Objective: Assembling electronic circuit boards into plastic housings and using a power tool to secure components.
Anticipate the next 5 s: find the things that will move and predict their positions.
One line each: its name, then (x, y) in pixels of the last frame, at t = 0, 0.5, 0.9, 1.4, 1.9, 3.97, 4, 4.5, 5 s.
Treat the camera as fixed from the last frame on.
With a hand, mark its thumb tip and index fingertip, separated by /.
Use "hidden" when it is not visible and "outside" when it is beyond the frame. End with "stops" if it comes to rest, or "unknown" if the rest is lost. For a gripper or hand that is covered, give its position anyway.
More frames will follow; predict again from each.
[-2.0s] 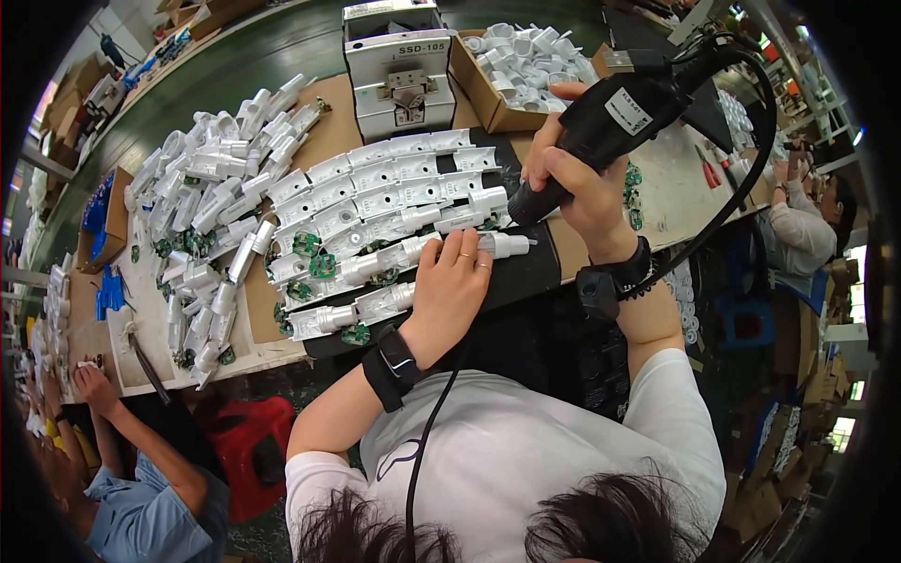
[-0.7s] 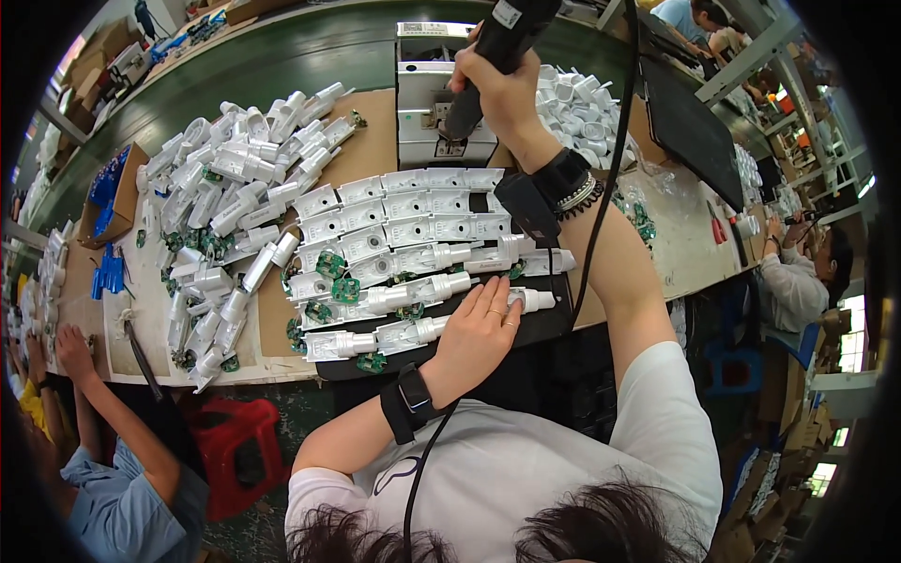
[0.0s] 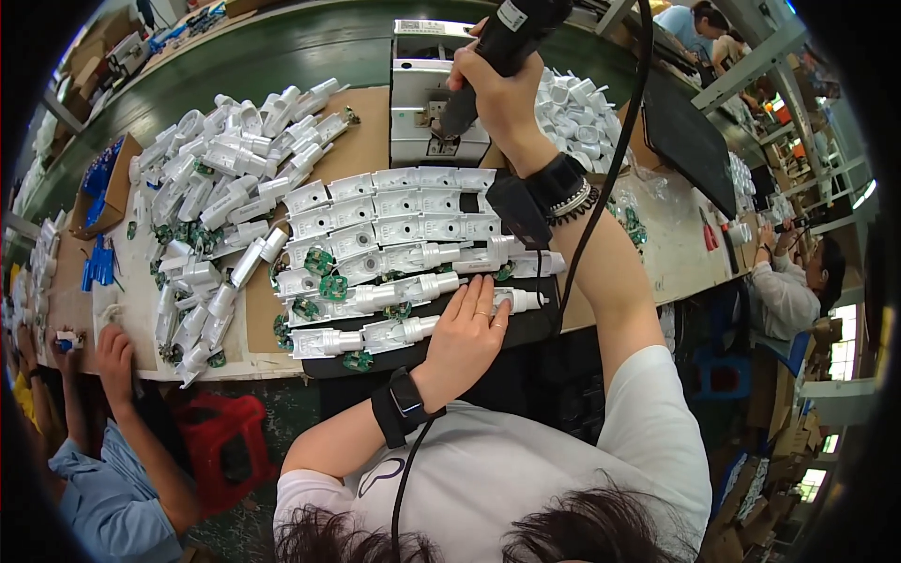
black electric screwdriver: (496, 51) (618, 235) (593, 243) (585, 243) (587, 237) (634, 280) (634, 280) (649, 284) (587, 241)
left hand: (488, 322)/(500, 298) (491, 317)/(499, 296) (497, 311)/(487, 304) (498, 311)/(489, 302) (496, 312)/(490, 302) (506, 323)/(500, 294) (506, 323)/(500, 294) (505, 326)/(503, 295) (498, 311)/(490, 302)
right hand: (454, 53)/(465, 30) (563, 257)/(582, 188) (524, 279)/(546, 219) (522, 279)/(544, 228) (540, 272)/(559, 213) (592, 318)/(607, 249) (592, 320)/(607, 251) (612, 318)/(631, 243) (525, 278)/(547, 220)

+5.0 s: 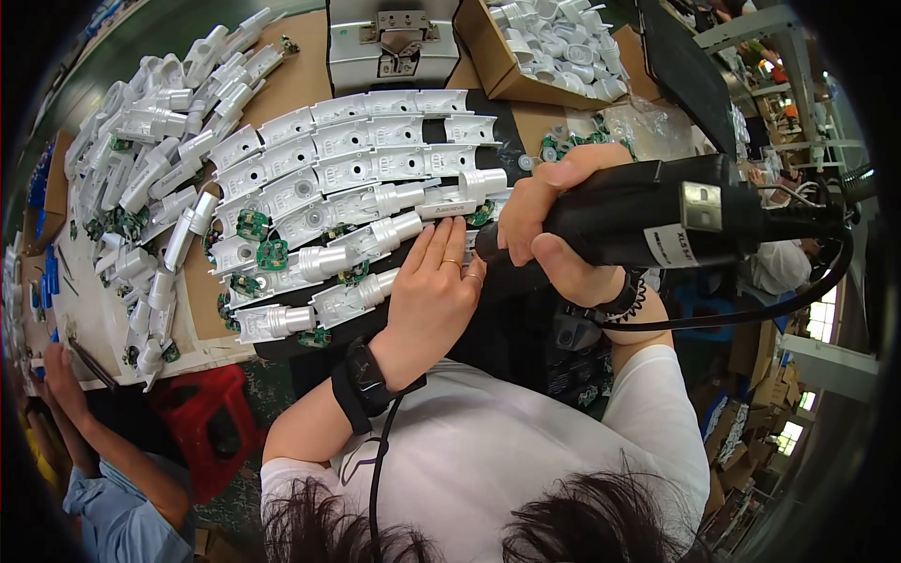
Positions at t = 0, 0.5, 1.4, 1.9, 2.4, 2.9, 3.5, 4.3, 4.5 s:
black electric screwdriver: (633, 214) (608, 217) (766, 142) (744, 133) (716, 155) stops
white plastic housing with circuit board: (470, 245) (467, 245) (494, 252) (479, 241) (84, 266) (101, 236) hidden hidden hidden
left hand: (477, 265)/(467, 254) (473, 268)/(461, 255) (458, 268)/(484, 249) (445, 294)/(436, 249) (90, 302)/(77, 278) (112, 241)/(96, 241) (83, 217)/(83, 186) (238, 87)/(320, 38) (280, 88)/(349, 52)
right hand: (519, 243)/(551, 164) (485, 244)/(516, 188) (565, 97)/(602, 54) (567, 100)/(604, 50) (600, 133)/(646, 83) (647, 186)/(689, 142) (697, 280)/(717, 242) (364, 436)/(276, 393) (376, 428)/(292, 388)

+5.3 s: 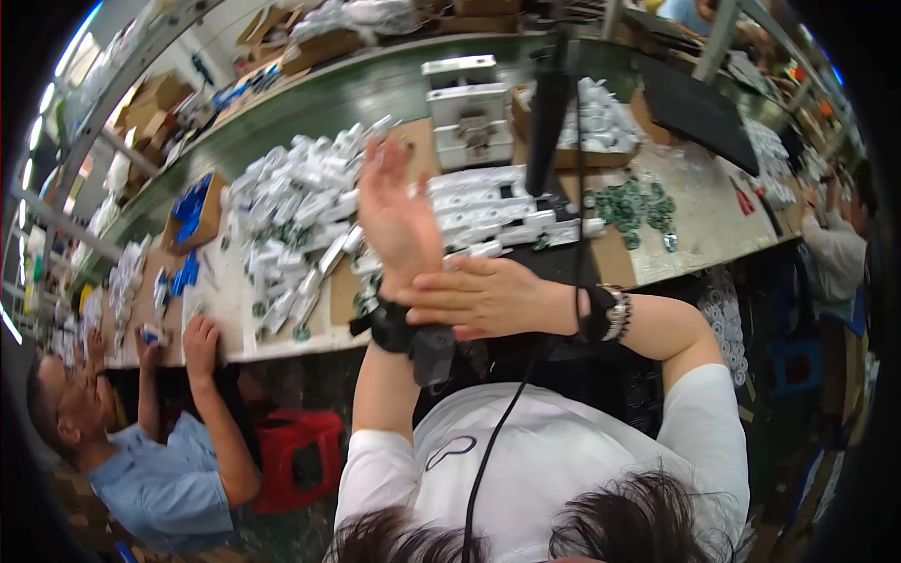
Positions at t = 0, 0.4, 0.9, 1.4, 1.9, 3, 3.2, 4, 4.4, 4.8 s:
black electric screwdriver: (548, 113) (548, 113) (548, 113) (548, 113) (548, 113) (548, 113) (548, 113) (548, 113) (548, 113) (508, 74)
white plastic housing with circuit board: (570, 231) (570, 231) (570, 231) (563, 228) (564, 245) (542, 267) (542, 267) (548, 265) (543, 271) (531, 268)
left hand: (359, 169)/(371, 139) (331, 187)/(340, 147) (356, 206)/(369, 172) (459, 289)/(459, 255) (459, 312)/(464, 288) (519, 314)/(530, 294) (516, 316)/(524, 296) (537, 314)/(545, 289) stops
right hand: (449, 333)/(399, 315) (428, 334)/(385, 340) (462, 335)/(426, 322) (581, 226)/(571, 198) (573, 259)/(566, 231) (596, 156)/(599, 139) (574, 156)/(581, 136) (577, 142)/(582, 120) (533, 153)/(525, 82) (480, 161)/(486, 85)

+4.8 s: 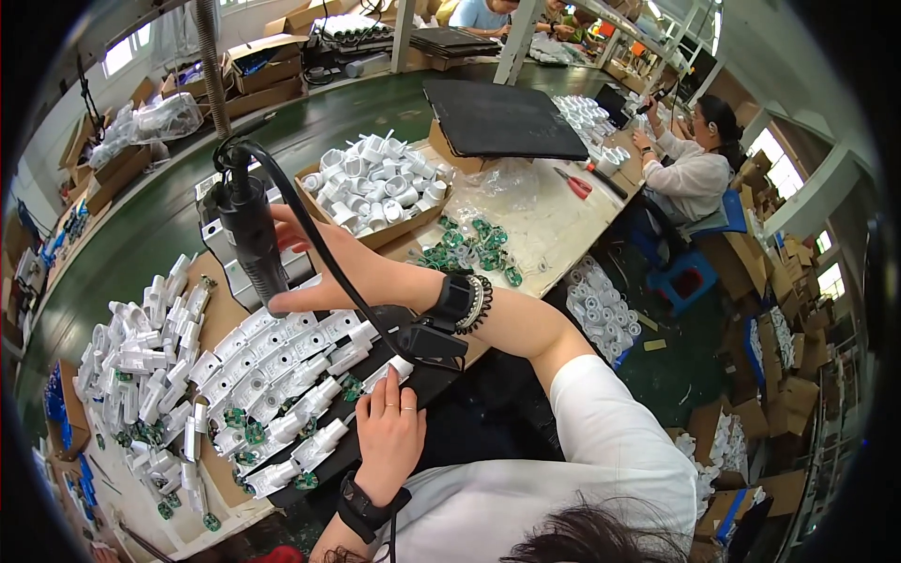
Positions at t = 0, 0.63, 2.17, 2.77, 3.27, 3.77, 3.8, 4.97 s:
black electric screwdriver: (251, 236) (310, 193) (318, 203) (328, 201) (329, 203) (326, 202) (326, 202) (317, 204)
right hand: (280, 308)/(258, 208) (291, 260)/(287, 196) (304, 255)/(300, 200) (313, 250)/(310, 197) (313, 253)/(308, 203) (311, 258)/(306, 206) (310, 258)/(306, 206) (326, 283)/(320, 201)

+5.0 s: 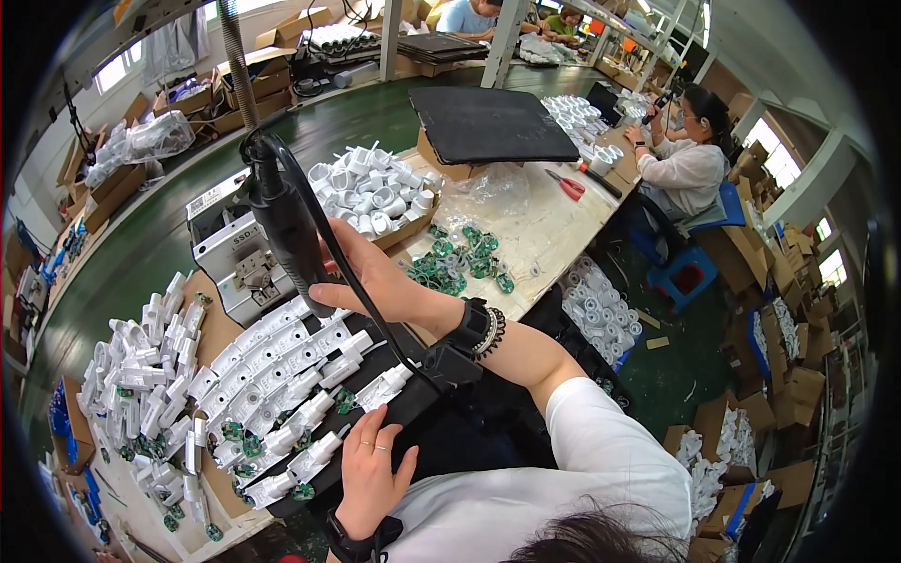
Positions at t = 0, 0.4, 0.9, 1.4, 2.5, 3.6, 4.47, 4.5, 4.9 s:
black electric screwdriver: (287, 228) (287, 229) (346, 212) (388, 201) (313, 217) (445, 319) (432, 327) (429, 321) (454, 225)
white plastic housing with circuit board: (380, 388) (380, 388) (380, 388) (377, 389) (380, 393) (369, 396) (365, 399) (364, 399) (373, 379)
left hand: (411, 453)/(397, 431) (411, 454)/(396, 433) (416, 449)/(402, 427) (425, 430)/(413, 398) (426, 424)/(410, 405) (419, 423)/(413, 409) (415, 424)/(412, 407) (413, 423)/(410, 406) (399, 392)/(394, 375)
right hand: (311, 300)/(302, 219) (311, 299)/(302, 221) (310, 281)/(297, 221) (324, 240)/(316, 183) (248, 270)/(240, 227) (358, 385)/(353, 328) (358, 391)/(353, 344) (359, 382)/(350, 332) (424, 226)/(392, 190)

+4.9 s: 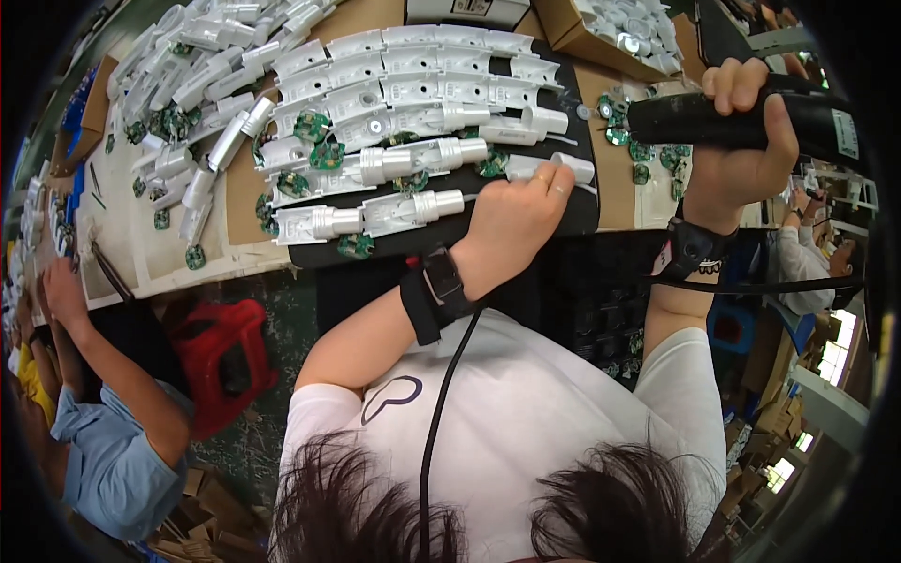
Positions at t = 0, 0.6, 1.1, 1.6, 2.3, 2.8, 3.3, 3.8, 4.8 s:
black electric screwdriver: (739, 122) (752, 105) (744, 93) (740, 78) (754, 77) (756, 59) outside outside outside
white plastic housing with circuit board: (549, 170) (588, 177) (514, 116) (343, 65) (99, 130) hidden hidden hidden hidden
white plastic housing with circuit board: (524, 128) (524, 128) (524, 128) (524, 128) (524, 128) (524, 128) (524, 128) (517, 136) (521, 192)
left hand: (541, 203)/(553, 183) (567, 205)/(558, 164) (501, 145)/(467, 97) (301, 85)/(315, 70) (115, 135)/(93, 146) (196, 134)/(172, 108) (429, 242)/(436, 200) (415, 236)/(428, 196) (501, 267)/(521, 228)
right hand: (777, 115)/(769, 63) (782, 87)/(767, 82) (751, 62)/(748, 39) (728, 47)/(739, 16) (713, 53)/(722, 16) (693, 34)/outside (605, 4)/outside (528, 161)/(524, 130) (545, 210)/(548, 192)

